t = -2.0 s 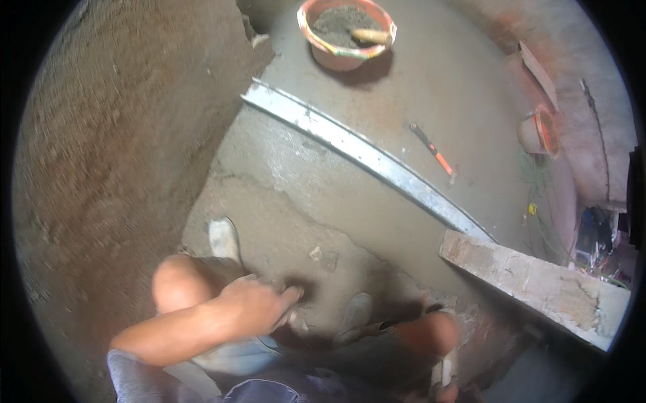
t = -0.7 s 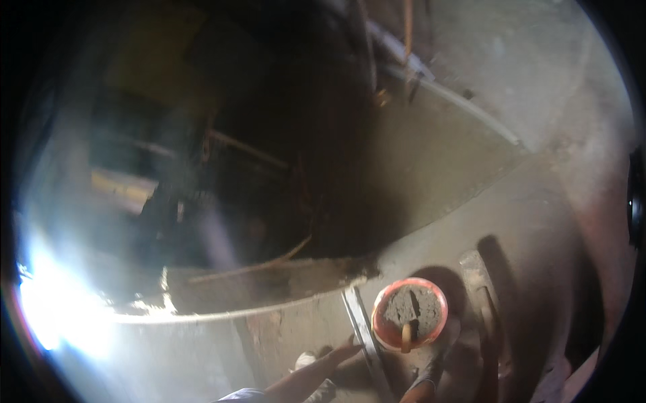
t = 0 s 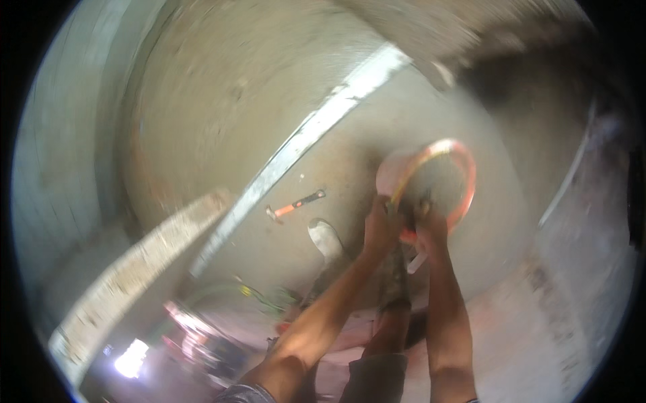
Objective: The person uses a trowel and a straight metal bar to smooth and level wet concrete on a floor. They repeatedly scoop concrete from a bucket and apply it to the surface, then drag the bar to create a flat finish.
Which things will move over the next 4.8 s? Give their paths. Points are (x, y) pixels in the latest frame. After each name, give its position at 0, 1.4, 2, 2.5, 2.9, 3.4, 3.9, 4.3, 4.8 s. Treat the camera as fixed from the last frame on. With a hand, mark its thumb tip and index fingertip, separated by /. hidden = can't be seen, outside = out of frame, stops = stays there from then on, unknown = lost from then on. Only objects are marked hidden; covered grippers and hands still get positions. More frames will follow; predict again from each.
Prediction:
orange bucket of mortar: (428, 191) (282, 286) (281, 283) (302, 291) stops
trowel with wooden handle: (425, 204) (282, 260) (281, 270) (258, 267) (225, 177) (190, 138) (218, 170) (233, 191) (231, 189)
left hand: (399, 219)/(386, 202) (285, 310)/(290, 308) (280, 311)/(283, 305) (303, 320)/(307, 323) (259, 219)/(250, 224) (271, 200)/(254, 213) (263, 206)/(251, 211) (269, 198)/(250, 211) (269, 198)/(250, 211)
right hand: (416, 209)/(423, 208) (280, 257)/(275, 257) (281, 260)/(277, 252) (262, 253)/(274, 245) (244, 170)/(249, 166) (209, 146)/(209, 141) (237, 169)/(236, 162) (238, 177)/(244, 170) (243, 185)/(254, 176)

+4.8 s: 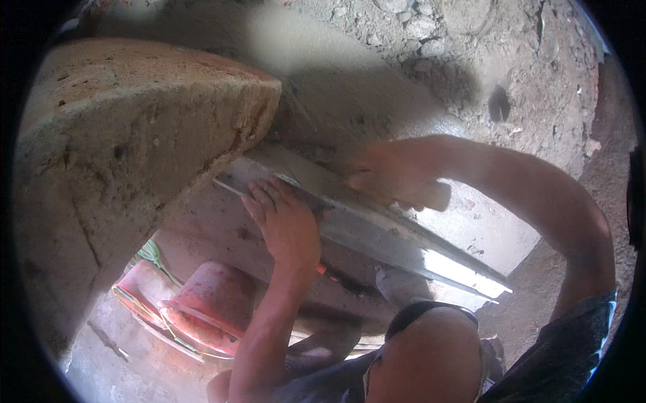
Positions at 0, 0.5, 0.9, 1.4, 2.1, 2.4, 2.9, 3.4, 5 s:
trowel with wooden handle: (338, 166) (334, 162) (368, 196) (333, 178) (327, 146) (429, 190) (204, 323) (228, 319) (405, 289)
left hand: (320, 211)/(269, 179) (323, 211)/(270, 178) (319, 211)/(268, 177) (320, 209)/(270, 173) (313, 197)/(273, 169) (318, 205)/(276, 175) (187, 337)/(189, 331) (198, 348)/(195, 325) (166, 378)/(150, 368)
right hand: (353, 186)/(370, 190) (368, 163)/(369, 130) (402, 208)/(410, 210) (384, 193)/(377, 173) (370, 163)/(374, 144) (458, 214)/(458, 194) (200, 319)/(192, 311) (240, 331)/(252, 320) (424, 324)/(423, 308)

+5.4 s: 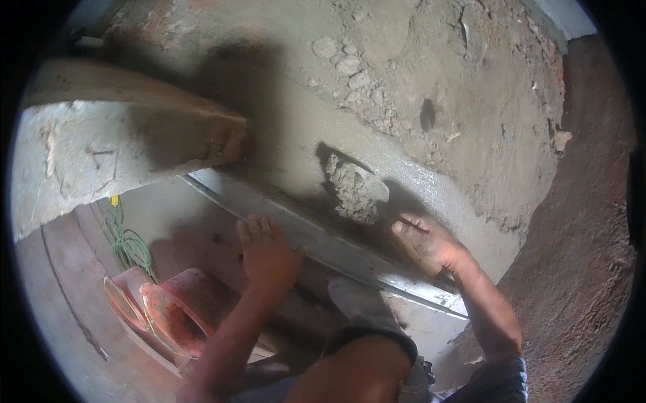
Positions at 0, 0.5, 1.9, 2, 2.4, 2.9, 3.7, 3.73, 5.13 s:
trowel with wooden handle: (367, 199) (352, 219) (322, 201) (313, 205) (314, 204) (360, 237) (379, 225) (379, 226) (372, 238)
left hand: (302, 248)/(269, 220) (320, 239)/(286, 217) (307, 232)/(290, 217) (311, 235)/(289, 219) (324, 242)/(288, 217) (303, 234)/(285, 220) (319, 241)/(283, 219) (320, 242)/(283, 219) (321, 241)/(283, 214)
right hand: (395, 225)/(393, 226) (371, 238)/(374, 224) (355, 195)/(357, 182) (336, 200)/(347, 196) (339, 194)/(344, 183) (390, 244)/(400, 245) (405, 251)/(408, 235) (405, 251)/(409, 236) (401, 235)/(406, 241)

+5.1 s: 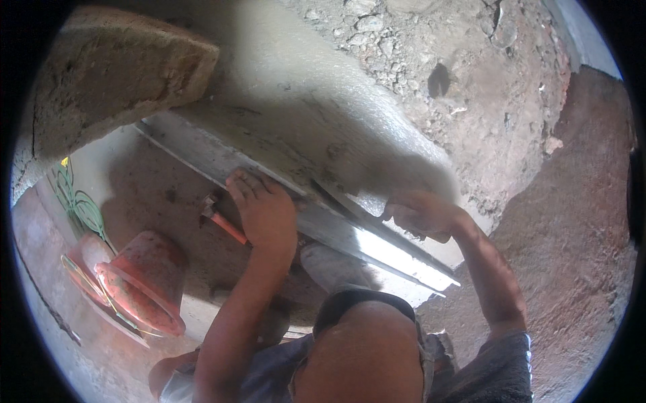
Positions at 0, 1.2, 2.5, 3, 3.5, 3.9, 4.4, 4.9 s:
trowel with wooden handle: (355, 207) (366, 204) (338, 162) (376, 220) (316, 187) (318, 167) (120, 295) (167, 304)
left hand: (294, 203)/(252, 171) (285, 195)/(255, 171) (285, 195)/(252, 169) (289, 202)/(252, 175) (289, 200)/(256, 176) (286, 186)/(267, 161) (253, 333)/(260, 309) (215, 332)/(212, 314)
right hand: (390, 209)/(390, 213) (408, 206)/(406, 210) (376, 171)/(382, 157) (400, 212)/(402, 213) (353, 193)/(369, 202) (364, 189)/(367, 169) (124, 291)/(116, 283) (182, 321)/(180, 304)

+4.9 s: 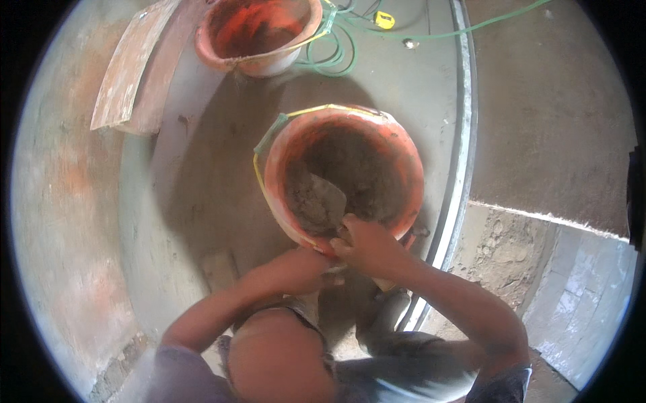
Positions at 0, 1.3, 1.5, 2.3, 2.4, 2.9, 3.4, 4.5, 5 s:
orange bucket of mortar: (343, 181) (349, 168) stops
trowel with wooden handle: (329, 207) (471, 322) (424, 301) (427, 293) (428, 295) (426, 306) (411, 330) (427, 302) (420, 306)
left hand: (338, 282)/(343, 266) (399, 294)/(414, 268) (399, 294)/(416, 271) (401, 296)/(418, 273) (407, 293)/(417, 274) (402, 295)/(415, 272) (405, 292)/(415, 274) (414, 288)/(420, 274) (402, 285)/(415, 269)
right hand: (338, 242)/(349, 229) (455, 330)/(460, 329) (420, 324)/(423, 322) (426, 317)/(425, 315) (428, 317)/(426, 315) (430, 325)/(425, 320) (412, 342)/(419, 340) (418, 330)/(420, 325) (411, 332)/(413, 326)

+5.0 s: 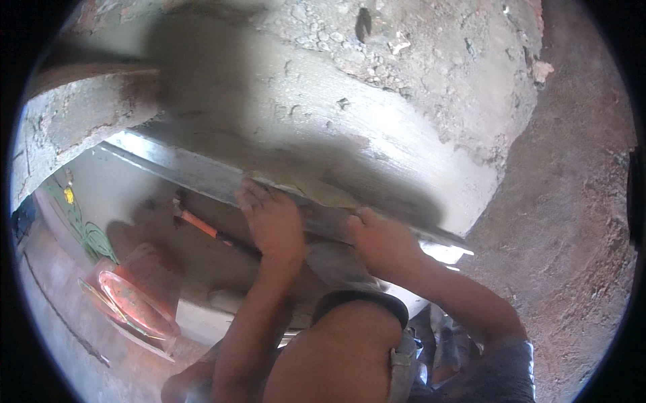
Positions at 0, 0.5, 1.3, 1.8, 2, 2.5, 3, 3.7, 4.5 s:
orange bucket of mortar: (139, 293) (139, 293) (139, 293) (145, 278) (137, 295) (141, 293) stops
trowel with wooden handle: (328, 196) (374, 198) (132, 300) (159, 302) (148, 328) (418, 185) (478, 144) (395, 213) (424, 217)
left hand: (286, 206)/(259, 187) (300, 209)/(266, 189) (153, 346)/(153, 338) (146, 337)/(141, 308) (131, 352)/(116, 320) (145, 336)/(143, 324) (347, 256)/(349, 224) (348, 252)/(351, 226) (348, 249)/(352, 225)
right hand: (362, 238)/(358, 225) (405, 253)/(406, 234) (127, 294)/(122, 288) (171, 318)/(175, 301) (151, 343)/(165, 328) (443, 252)/(439, 236) (483, 196)/(481, 187) (422, 241)/(424, 234) (435, 260)/(438, 247)

